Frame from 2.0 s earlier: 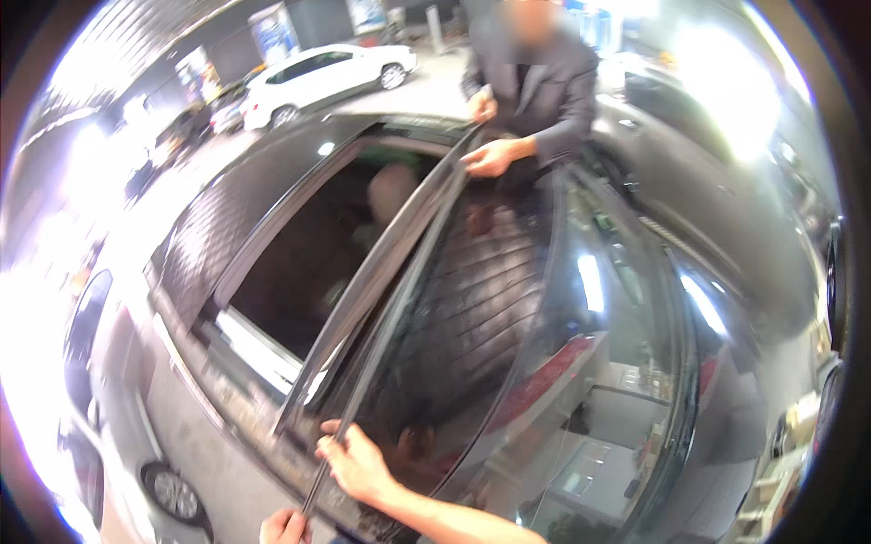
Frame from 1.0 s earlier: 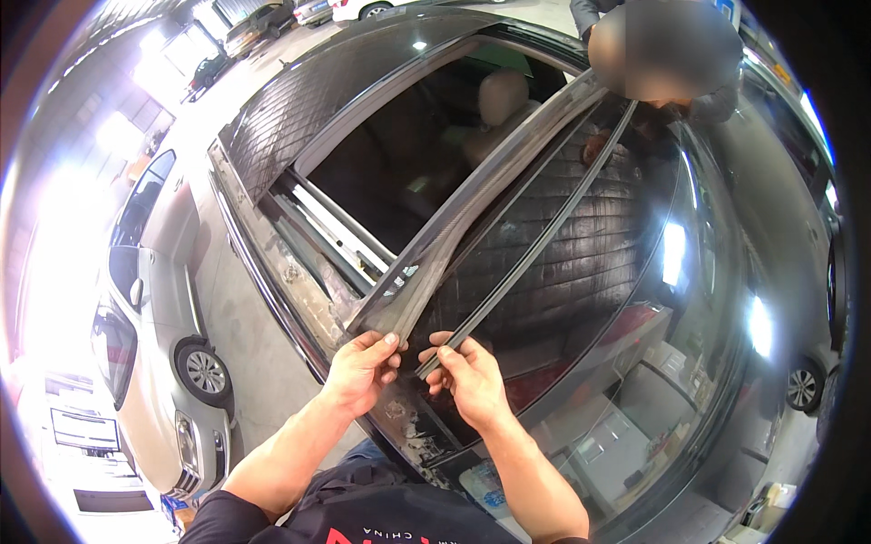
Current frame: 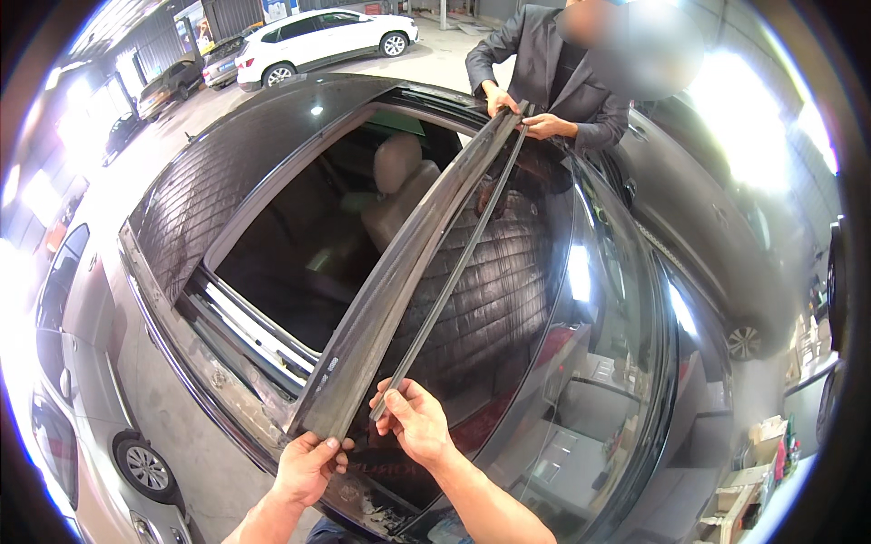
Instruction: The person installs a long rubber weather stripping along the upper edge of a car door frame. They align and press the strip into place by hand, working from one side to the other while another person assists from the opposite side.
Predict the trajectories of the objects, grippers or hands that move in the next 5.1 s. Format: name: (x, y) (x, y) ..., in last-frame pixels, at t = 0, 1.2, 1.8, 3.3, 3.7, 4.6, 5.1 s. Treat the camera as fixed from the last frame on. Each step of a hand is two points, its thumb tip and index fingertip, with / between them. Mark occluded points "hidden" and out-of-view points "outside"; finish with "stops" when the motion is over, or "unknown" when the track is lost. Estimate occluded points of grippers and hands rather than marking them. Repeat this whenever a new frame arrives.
long thin black strip: (456, 276) (407, 381) (366, 451) (359, 451) (339, 448) (315, 527) (309, 529)
gray mesh sunroof wind deflector: (404, 261) (379, 283) (379, 283) (385, 299) (381, 294) (363, 309) (367, 310)
left hand: (332, 439)/(338, 435) (370, 443)/(373, 448) outside (330, 433)/(338, 440) (334, 438)/(332, 453) stops
right hand: (390, 392)/(381, 387) (335, 528)/(333, 519) (494, 267)/(473, 264) (419, 402)/(381, 423) (460, 324)/(425, 328) (350, 458)/(328, 490) (350, 464)/(322, 486)

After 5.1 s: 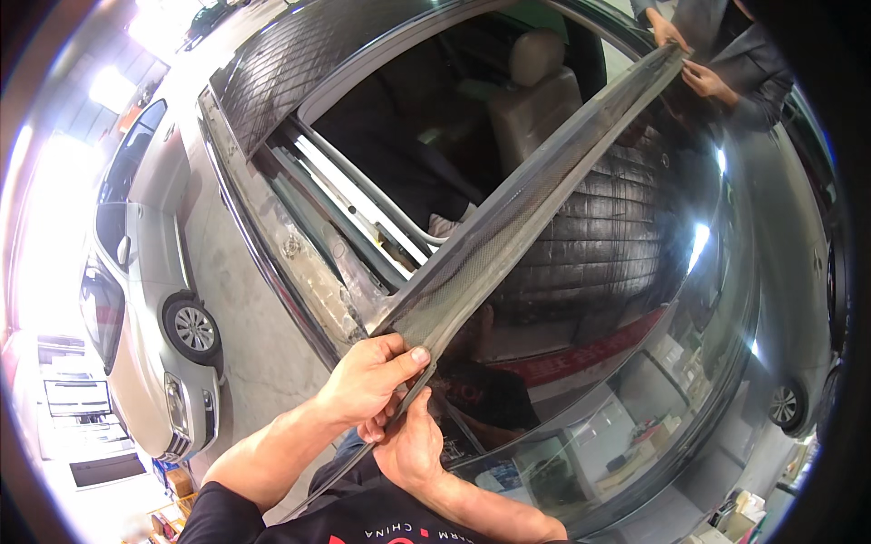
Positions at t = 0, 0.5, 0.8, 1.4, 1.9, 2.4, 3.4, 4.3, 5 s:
long thin black strip: (358, 456) (354, 450) (363, 450) (356, 450) (365, 419) (368, 423) (371, 435) (372, 443) (373, 443)
left hand: (422, 347)/(415, 370) (412, 347)/(422, 364) (410, 345)/(419, 359) (408, 351)/(421, 369) (405, 357)/(419, 372) (403, 351)/(418, 372) stops
right hand: (432, 386)/(390, 405) (405, 398)/(375, 397) (407, 397)/(376, 404) (387, 405)/(377, 398) (387, 404)/(380, 379) (390, 399)/(387, 368) (393, 403)/(381, 388) (392, 401)/(377, 386) (388, 401)/(373, 387)

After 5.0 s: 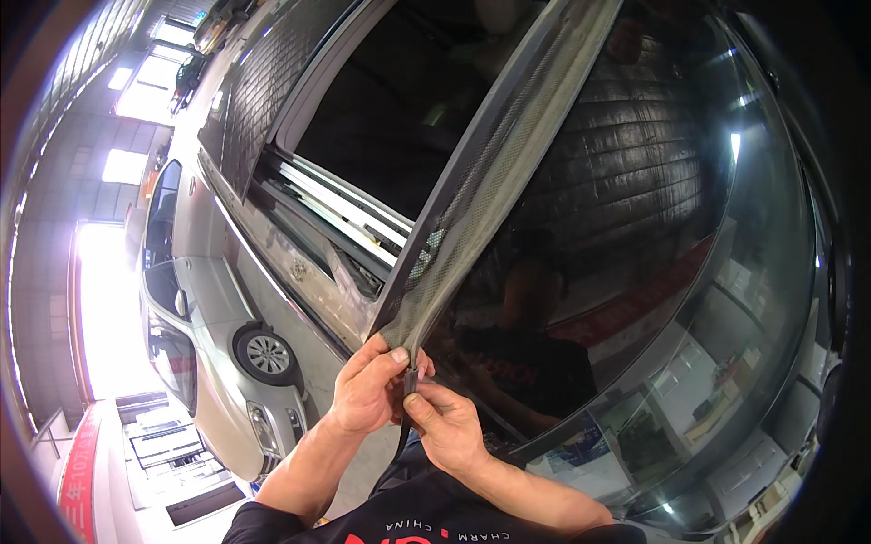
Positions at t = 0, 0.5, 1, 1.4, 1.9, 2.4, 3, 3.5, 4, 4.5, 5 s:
left hand: (398, 353)/(414, 356) (398, 349)/(416, 356) (398, 349)/(419, 351) (397, 349)/(414, 354) (401, 350)/(417, 365) (407, 349)/(426, 361) (408, 355)/(420, 363) (408, 360)/(419, 365) (415, 348)/(426, 364) stops

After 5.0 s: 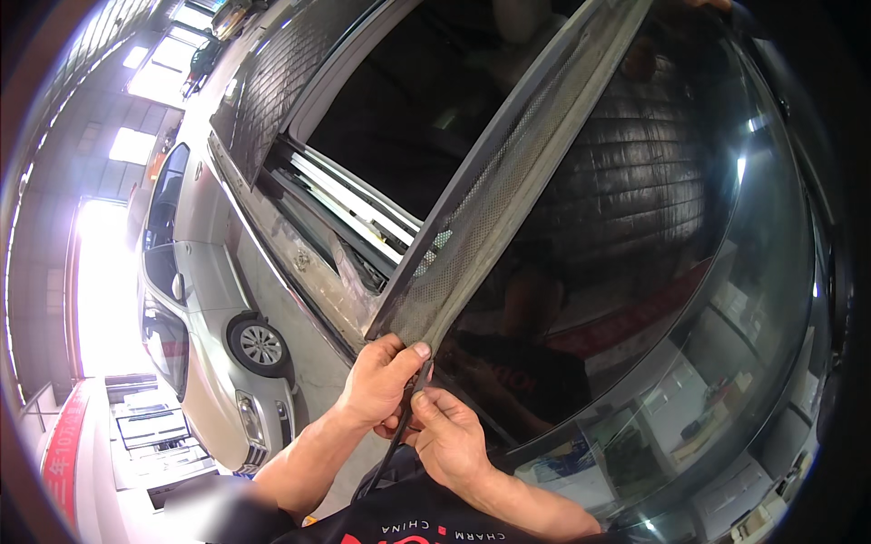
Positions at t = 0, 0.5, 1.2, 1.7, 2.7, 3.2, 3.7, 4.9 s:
long thin black strip: (391, 452) (393, 452) (390, 434) (398, 419) (429, 350) (471, 288) (498, 253) (513, 226)
gray mesh sunroof wind deflector: (501, 177) (499, 176) (508, 163) (510, 150) (521, 135) (521, 133) (530, 127) (534, 127)
left hand: (420, 346)/(422, 366) (422, 346)/(433, 374) (420, 354)/(433, 366) (420, 350)/(434, 349) (411, 352)/(422, 353) (414, 352)/(419, 357) stops
right hand: (421, 395)/(399, 397) (431, 390)/(410, 394) (376, 426)/(381, 430) (357, 451)/(361, 455) (348, 469)/(349, 474) (374, 409)/(376, 414) (390, 386)/(397, 398) (371, 431)/(373, 434)

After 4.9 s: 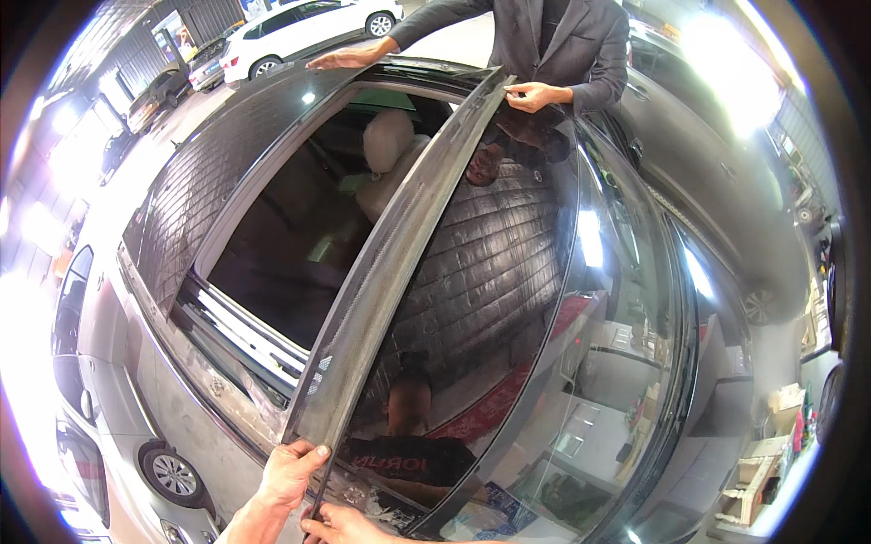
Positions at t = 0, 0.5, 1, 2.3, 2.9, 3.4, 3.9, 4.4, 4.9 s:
long thin black strip: (380, 343) (392, 318) (399, 302) (411, 277) (412, 271) (409, 277) (397, 301) (416, 283) (420, 267)
gray mesh sunroof wind deflector: (385, 262) (385, 264) (389, 261) (389, 258) (390, 260) (387, 266) (376, 295) (389, 273) (395, 254)
left hand: (325, 450)/(323, 457) (322, 447)/(318, 459) (323, 449)/(315, 461) (325, 449)/(319, 458) (325, 449)/(321, 456) (322, 450)/(321, 459) (329, 442)/(329, 455) (332, 445)/(337, 451) (326, 428)/(333, 425)
right hand: (304, 522)/(306, 526) (304, 504)/(313, 506) (305, 483)/(311, 489) (308, 500)/(313, 506) (319, 474)/(323, 484) (317, 472)/(320, 478) (336, 457)/(334, 459) (342, 449)/(343, 456) (352, 400)/(344, 410)

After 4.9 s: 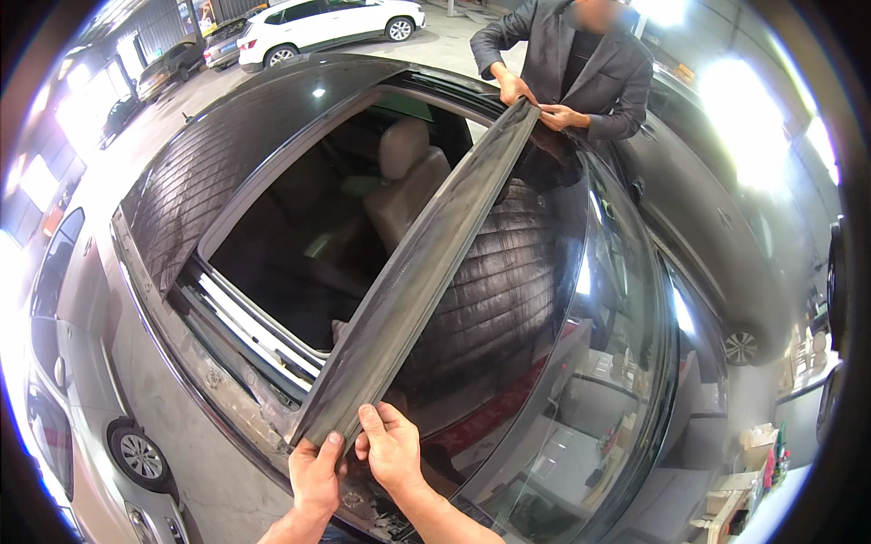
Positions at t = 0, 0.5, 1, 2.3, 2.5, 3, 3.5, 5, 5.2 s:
long thin black strip: (444, 283) (451, 279) (428, 313) (425, 323) (422, 323) (423, 324) (422, 324) (453, 263) (453, 249)
gray mesh sunroof wind deflector: (421, 267) (427, 264) (402, 304) (401, 314) (399, 314) (400, 317) (398, 316) (432, 249) (434, 238)
left hand: (334, 433)/(339, 429) (337, 434)/(340, 428) (332, 442)/(345, 444) (341, 441)/(346, 449) (343, 440)/(347, 449) (345, 437)/(351, 448) (341, 436)/(355, 445) (326, 452)/(319, 463) (325, 451)/(319, 464)
right hand: (364, 407)/(354, 416) (375, 392)/(371, 399) (375, 397)/(366, 404) (385, 394)/(368, 406) (379, 395)/(363, 399) (374, 405)/(360, 407) (384, 397)/(361, 398) (351, 411)/(351, 426) (350, 412)/(352, 426)

